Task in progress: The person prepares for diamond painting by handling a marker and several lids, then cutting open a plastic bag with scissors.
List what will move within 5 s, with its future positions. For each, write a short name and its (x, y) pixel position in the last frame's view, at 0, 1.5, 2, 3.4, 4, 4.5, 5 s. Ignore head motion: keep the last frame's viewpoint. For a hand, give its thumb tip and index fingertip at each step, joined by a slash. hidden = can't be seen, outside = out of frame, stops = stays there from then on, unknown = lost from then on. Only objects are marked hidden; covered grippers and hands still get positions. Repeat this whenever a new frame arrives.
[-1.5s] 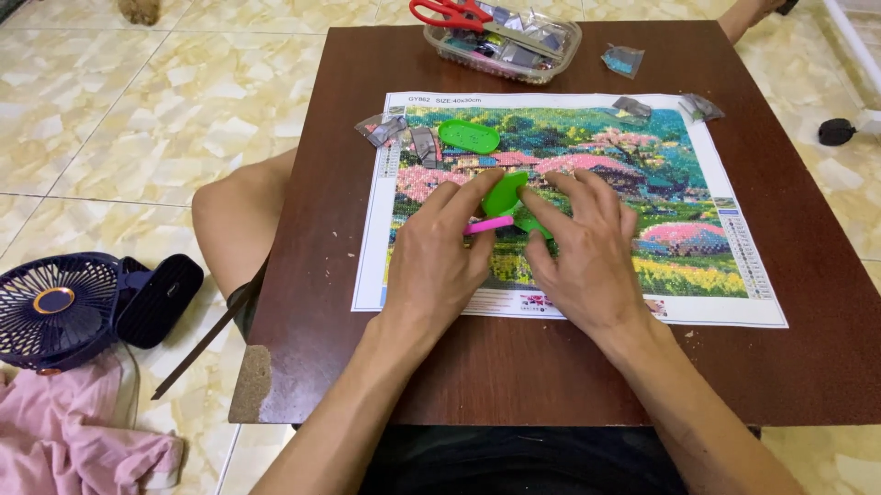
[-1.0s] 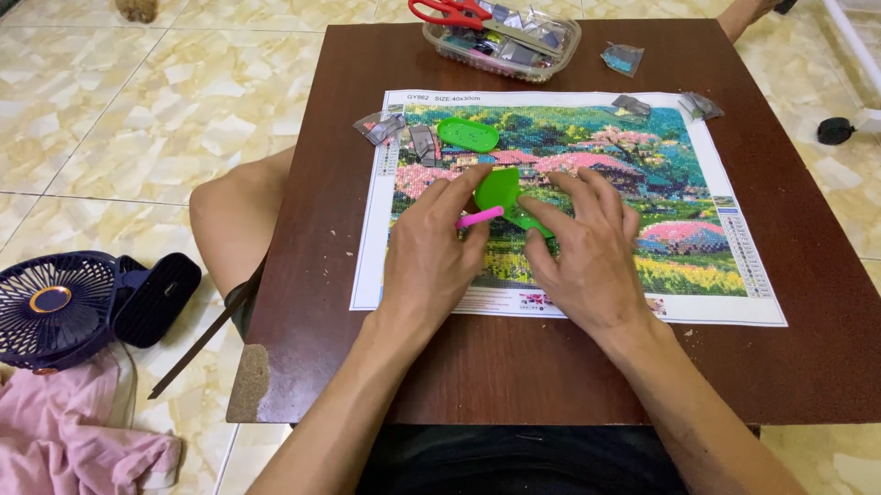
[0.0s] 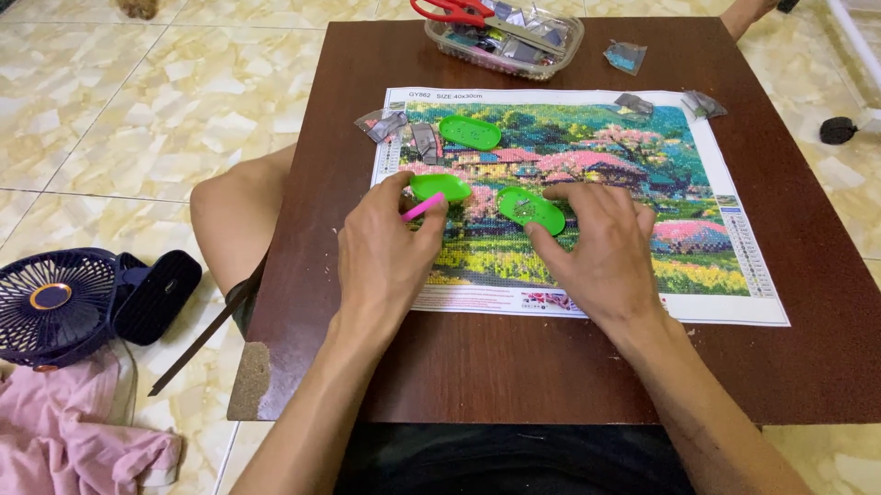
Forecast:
pink applicator pen: (416, 210) (527, 213) (524, 211) (511, 214) stops
green oval tray: (440, 188) (563, 205) stops
green oval tray with beads: (530, 210) (777, 164) stops
gray bead packet: (635, 103) (635, 103) (635, 103) (637, 92) (630, 50) (617, 50) (628, 65)
left hand: (437, 205)/(406, 176) (548, 226)/(523, 203) (545, 232)/(517, 204) (528, 239)/(505, 209) stops
right hand: (530, 228)/(546, 198) (762, 174)/(793, 158) (744, 163)/(761, 154) (609, 133)/(618, 118) (577, 73)/(592, 72) (593, 76)/(605, 99) (664, 59)/(649, 51)

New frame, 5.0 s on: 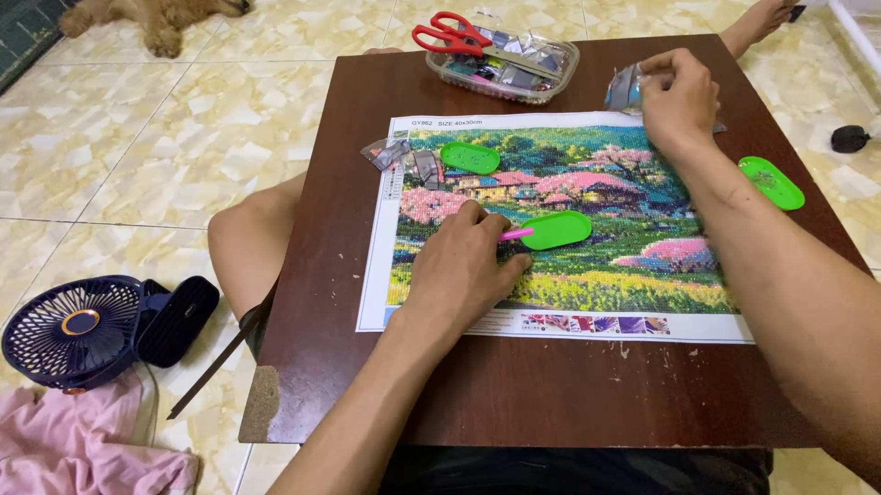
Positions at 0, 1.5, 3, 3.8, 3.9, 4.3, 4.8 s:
pink applicator pen: (507, 235) (504, 236) (496, 238) (509, 226) (513, 223) (536, 207) (517, 210)
strip of dark bead bags: hidden hidden (526, 56) (591, 47) (603, 50) (597, 164) (590, 195)
gray bead packet: (622, 85) hidden hidden (655, 100) stops
left hand: (528, 257)/(504, 234) (527, 258)/(502, 235) (515, 258)/(494, 231) (529, 250)/(504, 231) (532, 246)/(509, 221) (547, 230)/(539, 188) (557, 209)/(562, 225)
right hand: (657, 79)/(642, 72) (565, 103)/(563, 70) (526, 51)/(538, 47) (621, 35)/(612, 31) (635, 42)/(628, 39) (640, 154)/(627, 153) (642, 204)/(633, 183)

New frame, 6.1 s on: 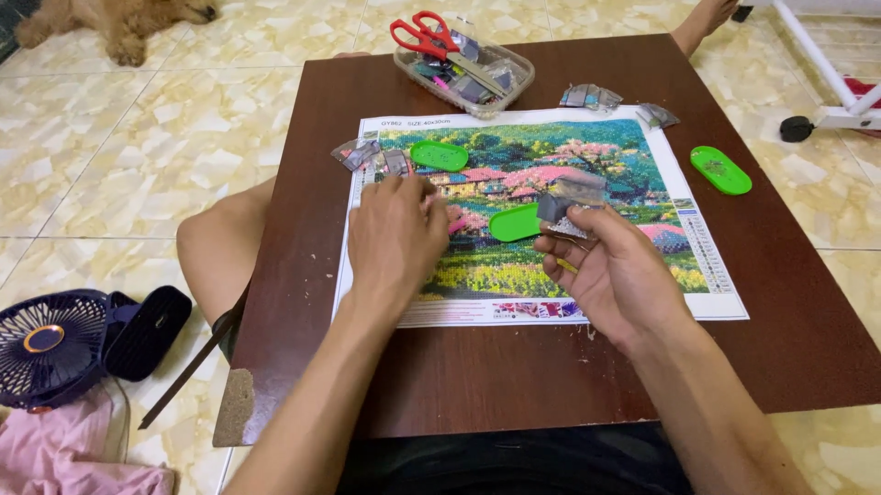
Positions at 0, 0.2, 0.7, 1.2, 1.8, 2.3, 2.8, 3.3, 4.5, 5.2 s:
pink applicator pen: (453, 227) (433, 243) stops
red-handled scissors: (449, 54) (449, 54) (449, 54) (432, 80) (457, 87) (442, 69) (456, 82) (577, 258) (591, 286) (594, 279)
clear plastic container of packets: (464, 76) (464, 76) (467, 77) (486, 94) stops
strip of dark bead bags: (569, 206) (571, 199) (574, 199) (569, 194) (579, 201) (577, 211) (590, 234) (654, 237) (668, 269) (702, 224)
left hand: (435, 201)/(429, 198) (442, 142)/(444, 131) (464, 111)/(464, 105) (490, 90)/(476, 91) (413, 84)/(419, 81) (420, 72)/(411, 73) (464, 150)/(467, 153) (561, 307)/(505, 330) (571, 339)/(502, 354) (577, 334)/(513, 353)
right hand: (572, 215)/(556, 199) (577, 205)/(565, 197) (579, 205)/(566, 195) (574, 199)/(565, 194) (584, 209)/(577, 197) (583, 217)/(570, 201) (593, 236)/(571, 225) (654, 240)/(644, 228) (657, 240)/(651, 244) (714, 211)/(709, 232)

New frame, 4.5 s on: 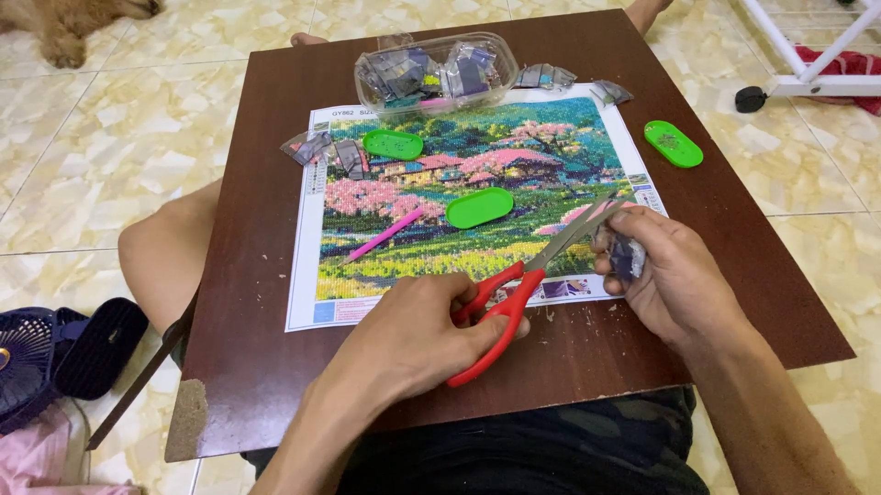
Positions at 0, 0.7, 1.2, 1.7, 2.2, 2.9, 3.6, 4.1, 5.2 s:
red-handled scissors: (534, 267) (537, 259) (546, 257) (545, 258) (541, 260) (558, 256) (592, 246) (603, 211) (406, 192)
strip of dark bead bags: (624, 245) (653, 198) (658, 201) (657, 204) (633, 211) (642, 217) (683, 222) (687, 226) (501, 185)
left hand: (525, 321)/(456, 342) (531, 316)/(468, 340) (545, 314)/(480, 340) (546, 317)/(482, 343) (534, 316)/(481, 339) (551, 313)/(486, 337) (558, 298)/(503, 312) (560, 267)/(525, 286) (401, 254)/(395, 259)
right hand: (612, 216)/(606, 220) (664, 183)/(661, 205) (632, 200)/(631, 188) (637, 194)/(634, 183) (611, 210)/(615, 206) (624, 208)/(626, 197) (671, 209)/(668, 202) (678, 213)/(673, 210) (502, 197)/(509, 178)

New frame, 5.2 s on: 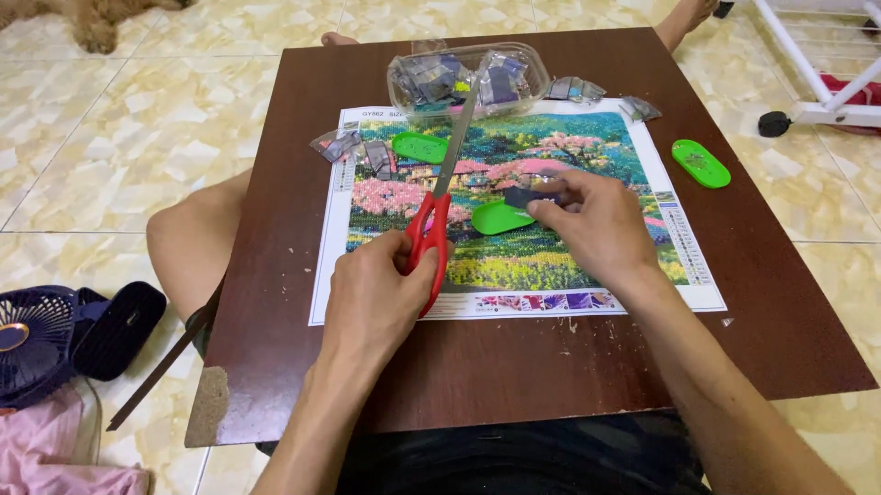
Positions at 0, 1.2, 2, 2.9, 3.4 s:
red-handled scissors: (439, 195) (437, 187) (414, 186) (403, 197) (403, 197)
left hand: (430, 256)/(422, 261) (422, 239)/(397, 234) (375, 221)/(364, 196) (494, 205)/(497, 184) (503, 201)/(506, 200)
right hand: (532, 205)/(539, 188) (532, 204)/(527, 190) (533, 206)/(530, 189) (532, 210)/(526, 190) (521, 212)/(518, 199)

